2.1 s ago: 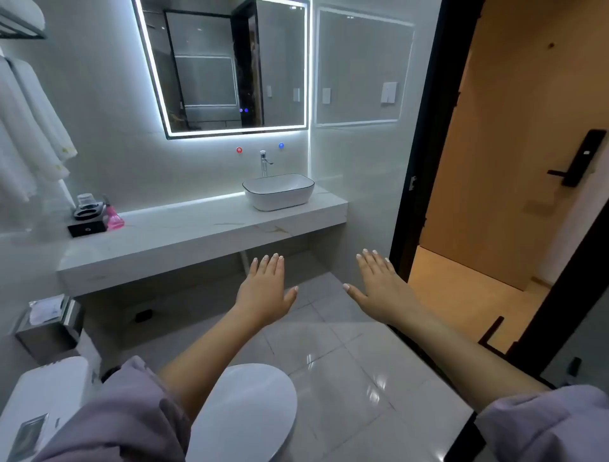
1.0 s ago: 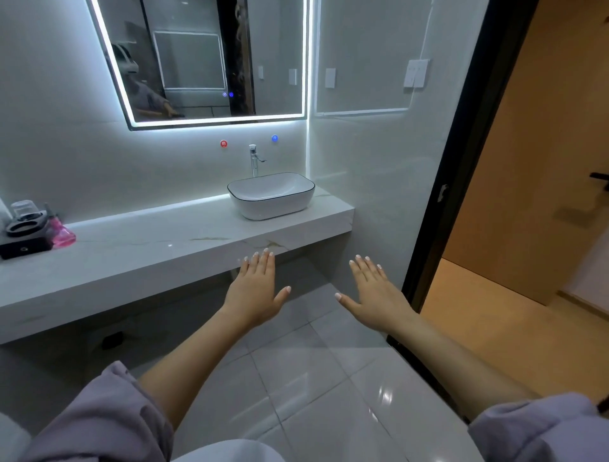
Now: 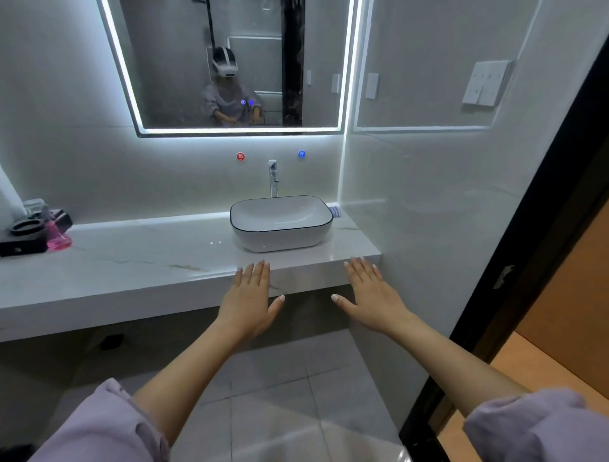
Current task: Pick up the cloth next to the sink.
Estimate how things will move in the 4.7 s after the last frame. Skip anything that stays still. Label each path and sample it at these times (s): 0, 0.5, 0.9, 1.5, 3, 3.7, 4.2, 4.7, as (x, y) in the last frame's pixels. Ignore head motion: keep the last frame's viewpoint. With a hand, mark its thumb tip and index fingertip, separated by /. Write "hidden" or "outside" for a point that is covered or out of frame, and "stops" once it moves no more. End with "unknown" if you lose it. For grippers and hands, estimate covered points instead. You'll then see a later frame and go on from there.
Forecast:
left hand: (282, 292)/(266, 258) (295, 250)/(282, 224) (282, 215)/(273, 195) (287, 199)/(278, 184) (308, 185)/(299, 178) (322, 199)/(313, 198) (325, 211)/(318, 211) (324, 215)/(320, 213)
right hand: (333, 291)/(349, 257) (329, 256)/(340, 230) (312, 218)/(322, 198) (312, 200)/(320, 185) (322, 186)/(327, 178) (329, 205)/(337, 204) (331, 212)/(339, 209) (330, 215)/(337, 215)

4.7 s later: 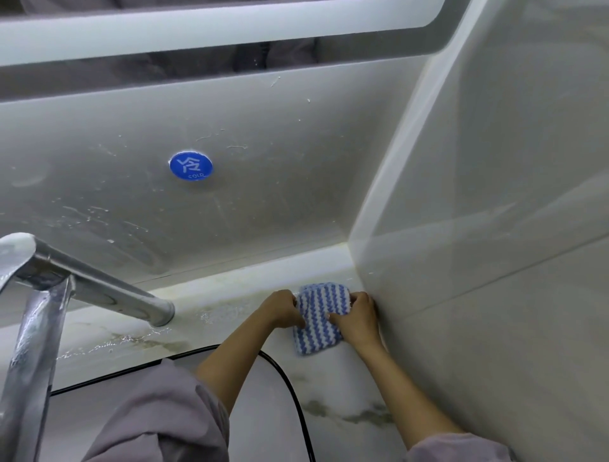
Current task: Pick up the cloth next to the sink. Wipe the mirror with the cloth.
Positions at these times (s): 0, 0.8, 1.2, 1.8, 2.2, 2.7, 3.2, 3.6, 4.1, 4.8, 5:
blue and white striped cloth: (323, 317) (319, 295) (281, 299) outside hidden hidden hidden hidden hidden hidden hidden
left hand: (307, 324)/(296, 316) (305, 291)/(305, 279) (274, 305)/(270, 276) outside/(62, 395) unknown
right hand: (325, 316)/(343, 305) (317, 299)/(328, 283) (302, 288)/(303, 277) (162, 407)/(169, 371) outside unknown

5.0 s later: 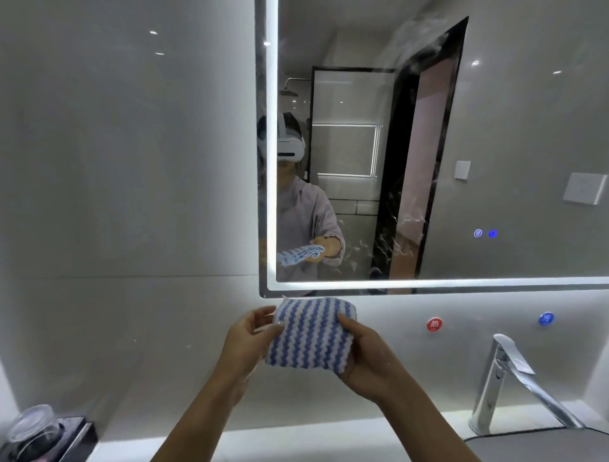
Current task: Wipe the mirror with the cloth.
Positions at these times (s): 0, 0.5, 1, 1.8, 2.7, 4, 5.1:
blue and white striped cloth: (312, 333) (370, 186) (350, 184) (328, 262) (307, 189) (275, 272) (278, 278)
left hand: (282, 325)/(278, 310) (260, 264)/(252, 248) (266, 262)/(247, 229) (272, 277)/(254, 243) (258, 271)/(241, 236) (235, 291)/(218, 260) (230, 310)/(214, 277)
right hand: (333, 315)/(313, 322) (348, 196)/(362, 171) (329, 195)/(332, 169) (311, 277)/(309, 250) (289, 205)/(289, 175) (263, 289)/(252, 268) (271, 294)/(260, 271)

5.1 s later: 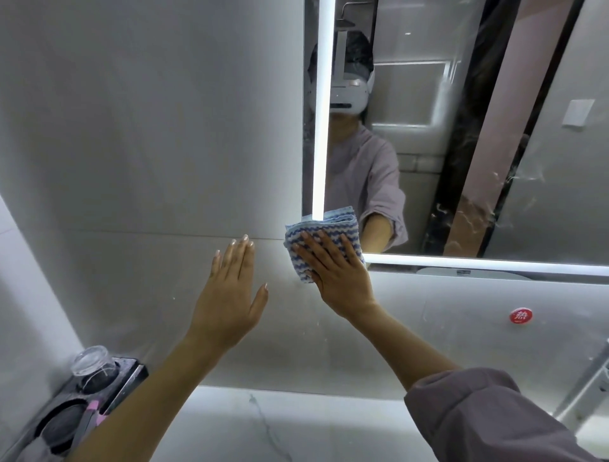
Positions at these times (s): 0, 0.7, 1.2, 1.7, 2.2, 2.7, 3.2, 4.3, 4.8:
blue and white striped cloth: (324, 247) (363, 247) (332, 245) (326, 242) (378, 245) (403, 246) (339, 238) (407, 248) (421, 242)
left hand: (266, 283)/(249, 242) (285, 279)/(267, 234) (286, 277)/(267, 236) (271, 278)/(254, 238) (281, 279)/(261, 234) (295, 278)/(276, 234) (280, 277)/(262, 234) (296, 270)/(279, 226) (313, 263)/(296, 220)
right hand: (315, 264)/(303, 237) (343, 267)/(340, 235) (305, 261)/(311, 227) (306, 259)/(305, 229) (359, 263)/(357, 233) (375, 265)/(380, 232) (312, 258)/(316, 224) (383, 272)/(385, 239) (391, 256)/(401, 222)

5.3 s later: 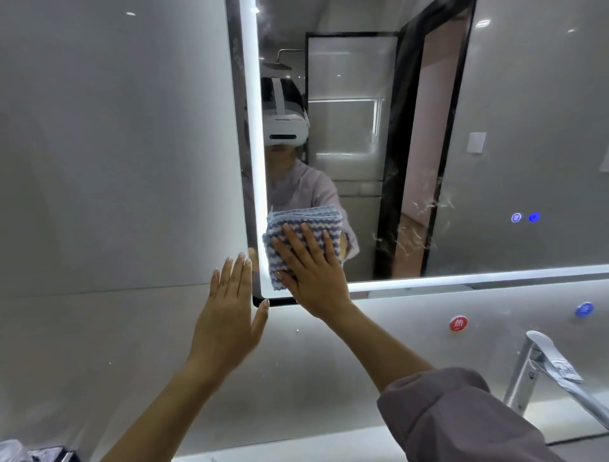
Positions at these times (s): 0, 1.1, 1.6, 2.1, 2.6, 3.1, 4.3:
blue and white striped cloth: (304, 249) (462, 250) (483, 247) (455, 230) (399, 214) (483, 249) (381, 206)
left hand: (267, 299)/(246, 257) (351, 270)/(314, 233) (304, 233)/(273, 198) (308, 235)/(274, 197) stops
right hand: (282, 268)/(284, 233) (441, 265)/(438, 236) (461, 256)/(470, 223) (422, 234)/(447, 200) (375, 230)/(376, 197) (456, 261)/(460, 229) (363, 224)/(353, 193)

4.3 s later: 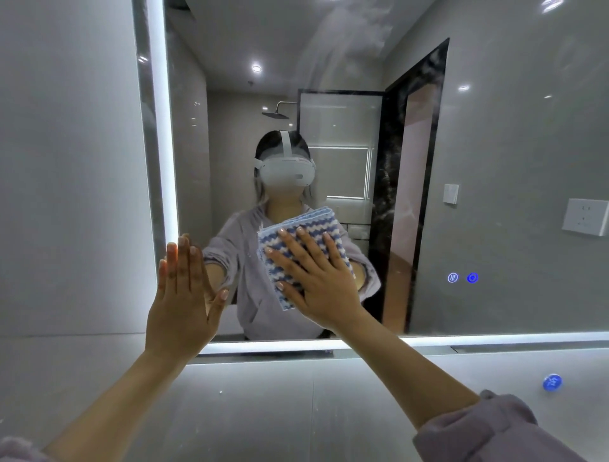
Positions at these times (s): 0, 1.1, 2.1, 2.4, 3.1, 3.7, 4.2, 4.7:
blue and white striped cloth: (304, 258) (405, 244) (297, 214) (395, 203) (408, 190) (238, 176) (304, 153) (439, 157)
right hand: (284, 276)/(276, 244) (371, 248)/(390, 211) (272, 236)/(270, 196) (363, 217)/(372, 177) (372, 193)/(395, 159) (206, 200)/(209, 154) (271, 175)/(276, 129) (405, 162)/(429, 123)

